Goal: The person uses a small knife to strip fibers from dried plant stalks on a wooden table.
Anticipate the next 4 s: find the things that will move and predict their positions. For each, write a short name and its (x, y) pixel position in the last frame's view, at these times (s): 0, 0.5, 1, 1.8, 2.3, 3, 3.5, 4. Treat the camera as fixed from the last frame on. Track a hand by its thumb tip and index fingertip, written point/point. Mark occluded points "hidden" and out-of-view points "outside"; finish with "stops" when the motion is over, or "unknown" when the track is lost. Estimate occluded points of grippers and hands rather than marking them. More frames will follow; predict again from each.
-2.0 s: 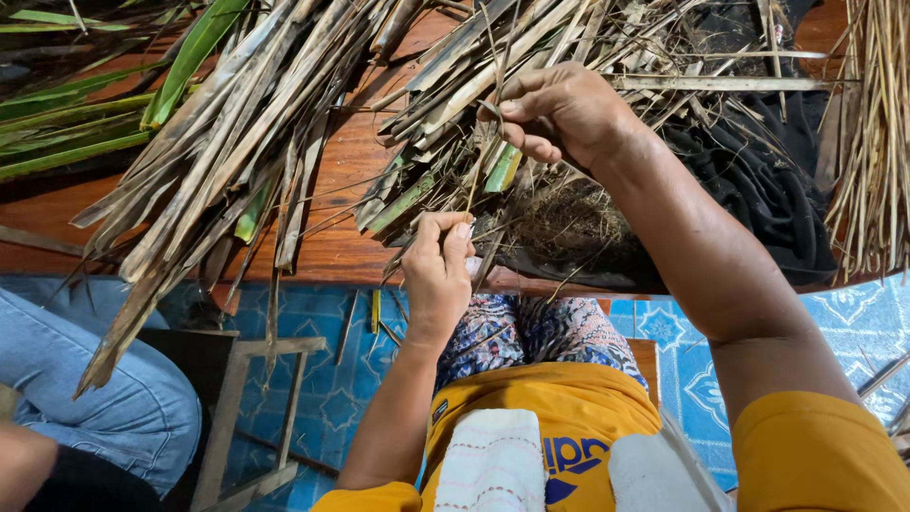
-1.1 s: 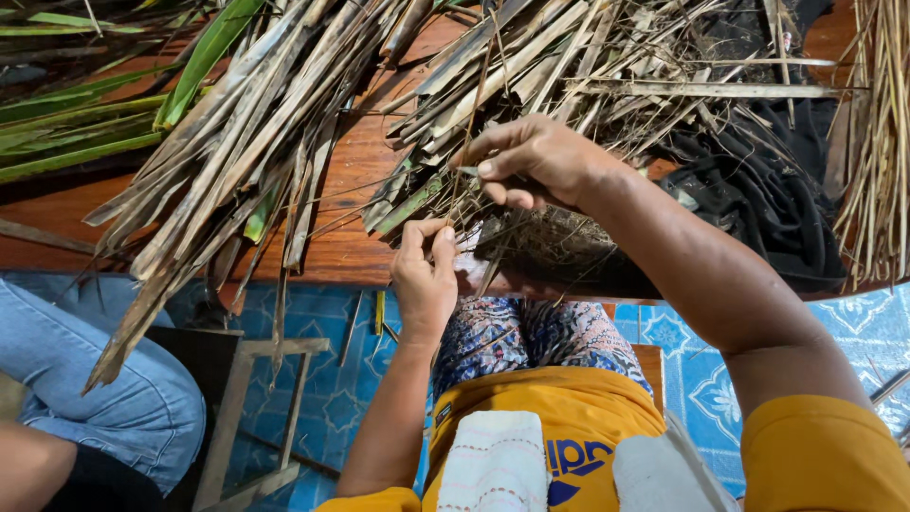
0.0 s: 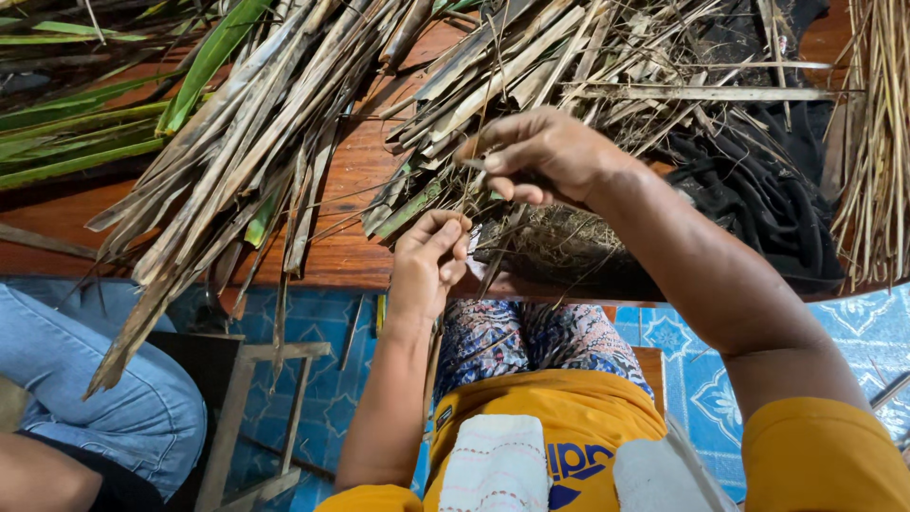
small metal knife: (519, 178) (601, 131) (508, 213) (547, 140) (497, 202) (582, 136) (508, 187) (572, 144)
thin dried palm stalk: (475, 149) (500, 165) (454, 152) (488, 170) (457, 152) (484, 158) (466, 148) (481, 166)
left hand: (458, 227)/(464, 227) (450, 273)/(455, 273) (442, 238)/(452, 234) (455, 269)/(464, 261) (455, 232)/(460, 228) (448, 254)/(463, 252) (446, 230)/(459, 228) (442, 251)/(454, 246)
right hand: (490, 165)/(461, 155) (554, 79)/(549, 67) (477, 198)/(447, 197) (521, 109)/(501, 108) (470, 195)/(451, 191) (532, 80)/(513, 81) (481, 172)/(462, 175) (530, 99)/(506, 92)

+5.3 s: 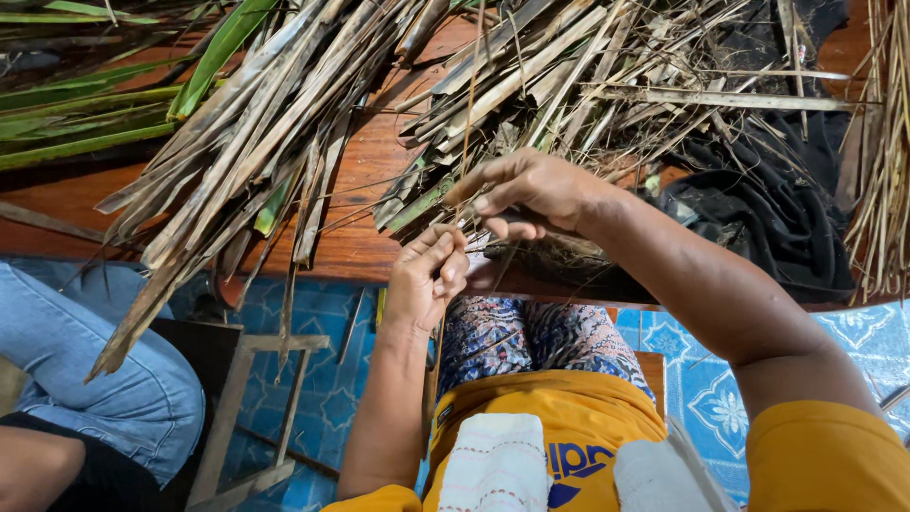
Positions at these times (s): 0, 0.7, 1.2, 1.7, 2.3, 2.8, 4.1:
small metal knife: (512, 216) (511, 215) (583, 163) (536, 173) (640, 114) hidden (554, 163)
thin dried palm stalk: (466, 149) (469, 153) (496, 165) (491, 133) (556, 133) (572, 159) (504, 100)
left hand: (451, 234)/(465, 236) (453, 240)/(463, 239) (454, 264)/(471, 264) (475, 202)/(486, 197) (511, 246)/(523, 248) (412, 266)/(425, 263) (490, 191)/(495, 191)
right hand: (484, 207)/(454, 204) (484, 206)/(461, 205) (530, 120)/(511, 115) (503, 162)/(489, 155) (602, 56)/(598, 45) unknown

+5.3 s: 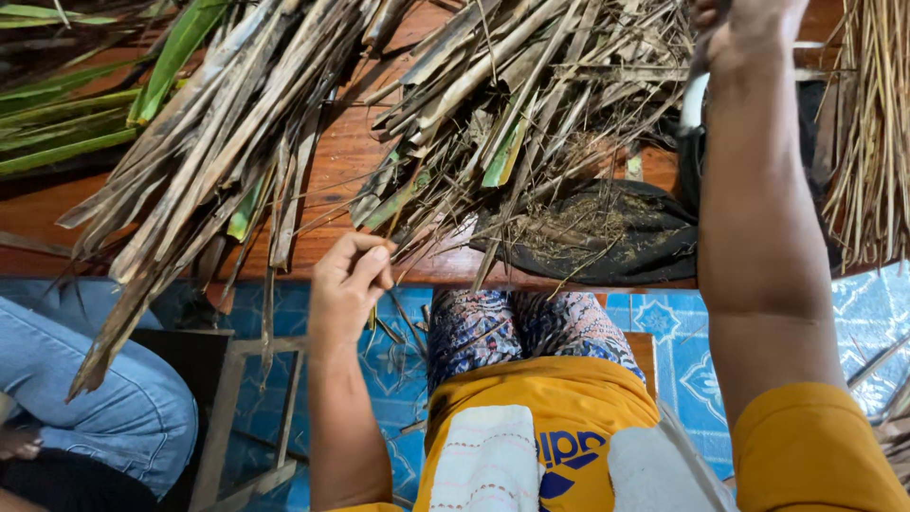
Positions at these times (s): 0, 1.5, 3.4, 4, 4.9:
small metal knife: (697, 78) (523, 153) (722, 95) (525, 191) (723, 12)
thin dried palm stalk: (462, 114) (485, 88) (387, 152) (455, 115) (448, 217)
left hand: (384, 252)/(393, 246) (451, 191)/(461, 187) (345, 252)/(352, 244) (448, 185)/(457, 183) (434, 262)/(445, 264)
right hand: outside (486, 135)/(478, 128) outside (468, 171)/(447, 166) outside

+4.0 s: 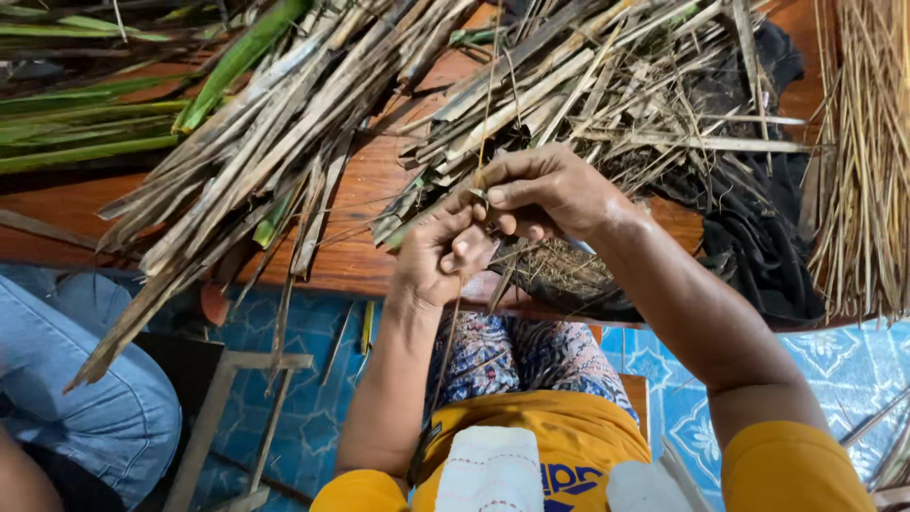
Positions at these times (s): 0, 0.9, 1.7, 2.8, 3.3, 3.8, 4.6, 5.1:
small metal knife: (540, 220) (717, 86) (554, 212) (756, 112) (533, 247) (570, 224) (526, 231) (533, 211)
thin dried palm stalk: (482, 149) (462, 242) (497, 204) (396, 248) (472, 225) (485, 213) (486, 172) (490, 177)
left hand: (467, 211)/(476, 209) (445, 283)/(454, 286) (477, 260)/(488, 259) (368, 312)/(379, 307) (446, 272)/(455, 266) (457, 280)/(467, 279) (475, 219)/(475, 216) (475, 223)/(475, 218)
right hand: (491, 198)/(472, 192) (621, 11)/outside (511, 187)/(506, 197) (644, 19)/(633, 16) (494, 234)/(467, 226) (514, 182)/(498, 176) (491, 213)/(470, 200) (498, 191)/(479, 188)

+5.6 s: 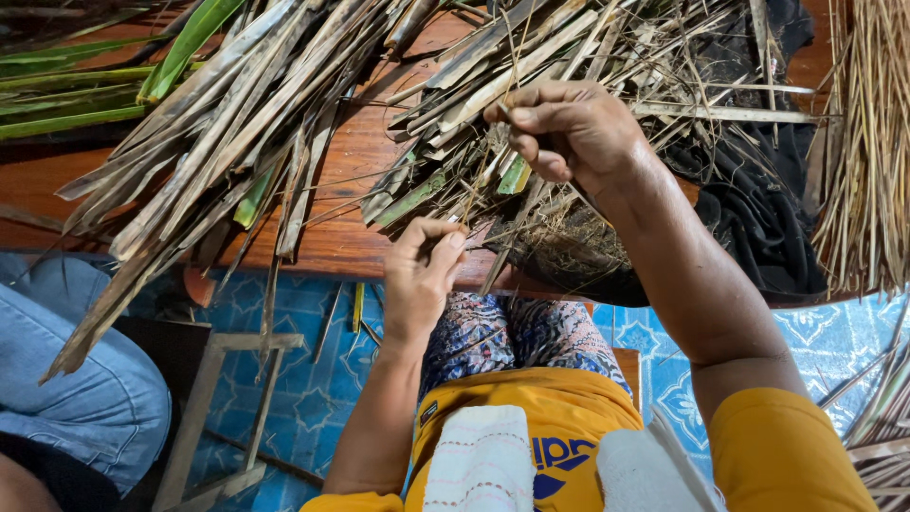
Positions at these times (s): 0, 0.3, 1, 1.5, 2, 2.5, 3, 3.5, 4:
small metal knife: (557, 154) (579, 163) (553, 170) (548, 161) (623, 144) (526, 208) (565, 178) (529, 211) (605, 162)
thin dried palm stalk: (491, 164) (481, 177) (488, 161) (486, 159) (516, 124) (454, 162) (477, 166) (454, 175) (492, 154)
left hand: (458, 240)/(464, 240) (432, 268)/(436, 267) (454, 227)/(463, 211) (468, 202)/(474, 203) (447, 238)/(458, 235) (437, 187)/(447, 183) (433, 238)/(440, 236) (435, 221)/(441, 222) (424, 243)/(434, 244)
right hand: (514, 123)/(492, 117) (531, 99)/(509, 92) (503, 112)/(491, 112) (503, 117)/(484, 120) (600, 28)/(580, 17) (477, 174)/(445, 163) (518, 115)/(493, 106) (479, 175)/(446, 162) (564, 67)/(545, 62)

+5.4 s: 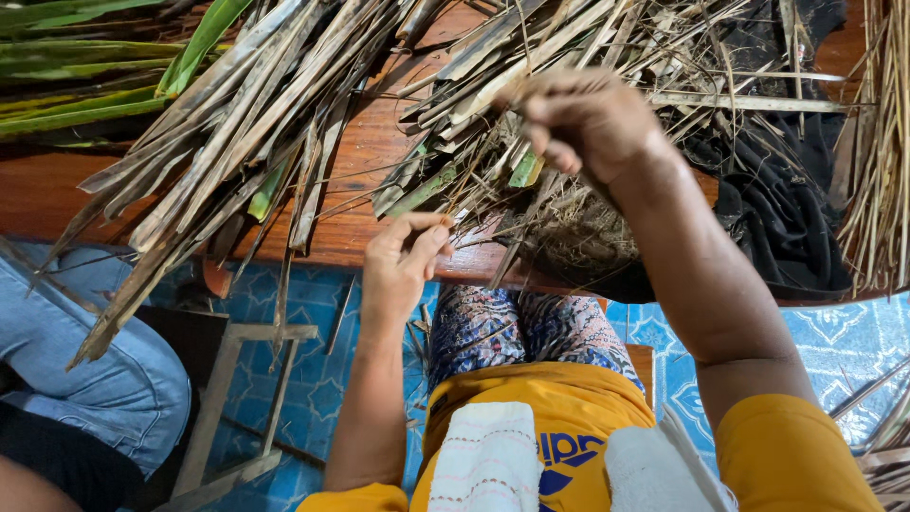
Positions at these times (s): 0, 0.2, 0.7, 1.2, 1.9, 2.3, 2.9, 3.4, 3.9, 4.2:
small metal knife: (586, 168) (633, 142) (609, 146) (675, 141) (557, 214) (574, 180) (581, 163) (555, 188) (529, 220) (548, 175)
thin dried palm stalk: (483, 156) (508, 137) (334, 236) (126, 57) (433, 175) (429, 203) (486, 175) (463, 168) (454, 178) (451, 182)
left hand: (440, 234)/(450, 227) (411, 255)/(422, 249) (51, 209)/(71, 201) (27, 225)/(11, 191) (443, 171)/(426, 179) (435, 210)/(422, 217) (474, 259)/(476, 240) (448, 218)/(453, 206) (446, 200)/(454, 198) (444, 218)/(452, 209)
right hand: (522, 100)/(508, 102) (605, 35)/(581, 10) (578, 54)/(558, 46) (682, 22)/(694, 11) (484, 150)/(450, 139) (515, 92)/(495, 101) (532, 73)/(510, 76) (502, 132)/(472, 126) (477, 197)/(440, 184) (483, 143)/(458, 140)

